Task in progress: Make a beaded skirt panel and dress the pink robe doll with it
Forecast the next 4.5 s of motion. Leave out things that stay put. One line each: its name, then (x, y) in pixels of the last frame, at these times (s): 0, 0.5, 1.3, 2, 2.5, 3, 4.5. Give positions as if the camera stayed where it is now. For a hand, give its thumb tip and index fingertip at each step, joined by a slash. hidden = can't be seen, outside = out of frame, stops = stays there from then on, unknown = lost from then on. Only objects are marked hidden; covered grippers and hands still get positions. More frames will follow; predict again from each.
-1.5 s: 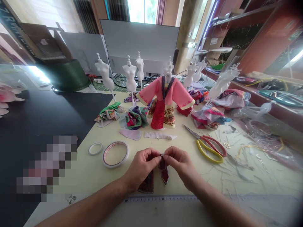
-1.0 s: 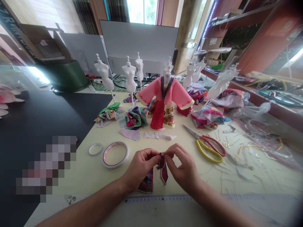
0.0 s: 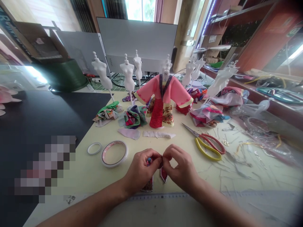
narrow red pointed strip with bead trim: (163, 172) (162, 169) (163, 170) (164, 168) (181, 190) (173, 180) (173, 180)
narrow red pointed strip with bead trim: hidden hidden hidden hidden (165, 161) hidden (164, 170)
left hand: (162, 158)/(163, 164) (164, 157)/(164, 163) (163, 158)/(162, 163) (164, 157)/(164, 162) (178, 189)/(182, 200) (171, 167)/(175, 163) (162, 161)/(162, 160)
right hand: (167, 158)/(166, 163) (164, 157)/(166, 161) (166, 160)/(167, 163) (170, 151)/(172, 154) (172, 149)/(173, 151) (176, 145)/(177, 147) outside

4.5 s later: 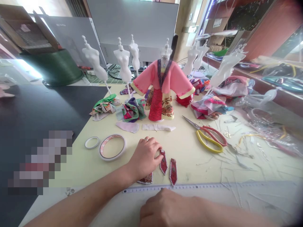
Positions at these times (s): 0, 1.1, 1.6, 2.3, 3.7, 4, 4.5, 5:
narrow red pointed strip with bead trim: (163, 163) (164, 162) (161, 148) (162, 147) (164, 155) stops
left hand: (161, 154)/(162, 153) (159, 153)/(159, 157) (159, 149)/(160, 149) (163, 147)/(162, 149) (163, 152)/(164, 153) stops
right hand: outside (172, 145)/(170, 146) (164, 149)/(163, 152) (164, 149)/(163, 149) (165, 150)/(165, 155) (164, 149)/(164, 154) (168, 150)/(165, 153) (167, 151)/(164, 155)

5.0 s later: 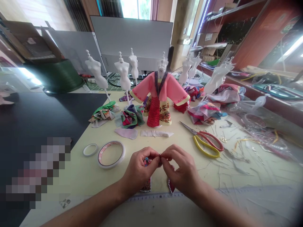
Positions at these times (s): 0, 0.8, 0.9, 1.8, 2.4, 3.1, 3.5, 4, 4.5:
narrow red pointed strip with bead trim: (160, 161) (161, 164) (161, 163) (163, 176) (157, 175) stops
wide patterned beaded skirt panel: (146, 183) (146, 183) (146, 183) (146, 183) (146, 183) (146, 183) (146, 183) (141, 172) (142, 163)
left hand: (161, 157)/(162, 162) (162, 158)/(163, 165) (162, 157)/(162, 164) (164, 170)/(165, 176) (151, 155)/(155, 148) (141, 152)/(144, 154) (142, 152)/(142, 157) (142, 151)/(143, 156) (148, 149)/(147, 150)
right hand: (165, 157)/(162, 161) (164, 158)/(165, 163) (165, 157)/(166, 162) (174, 150)/(175, 153) (169, 159)/(169, 162) unknown

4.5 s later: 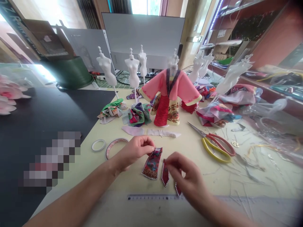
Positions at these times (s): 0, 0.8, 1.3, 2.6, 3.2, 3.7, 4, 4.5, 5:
wide patterned beaded skirt panel: (152, 163) (167, 166) (167, 167) (167, 167) (167, 167) (168, 168) (169, 167) (169, 165) (170, 158)
left hand: (156, 149)/(155, 150) (164, 156)/(167, 156) (163, 156)/(166, 159) (163, 155)/(162, 162) (161, 153)/(160, 161) (160, 156)/(163, 159) (162, 158)/(167, 161) (163, 159)/(168, 161) (166, 163)/(173, 158)
right hand: (169, 166)/(166, 167) (168, 158)/(168, 164) (168, 158)/(170, 167) (169, 157)/(172, 165) (170, 156)/(173, 165) (170, 161)/(171, 167) (169, 162)/(169, 166) stops

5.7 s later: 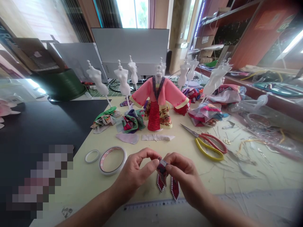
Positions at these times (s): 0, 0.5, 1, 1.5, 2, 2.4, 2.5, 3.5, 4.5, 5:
left hand: (158, 159)/(160, 161) (161, 163)/(160, 170) (161, 163)/(160, 170) (160, 163)/(160, 171) (160, 164)/(159, 168) (159, 165)/(160, 170) (160, 165)/(161, 170) (162, 162)/(162, 166) (160, 164)/(161, 171) (163, 163)/(162, 169)

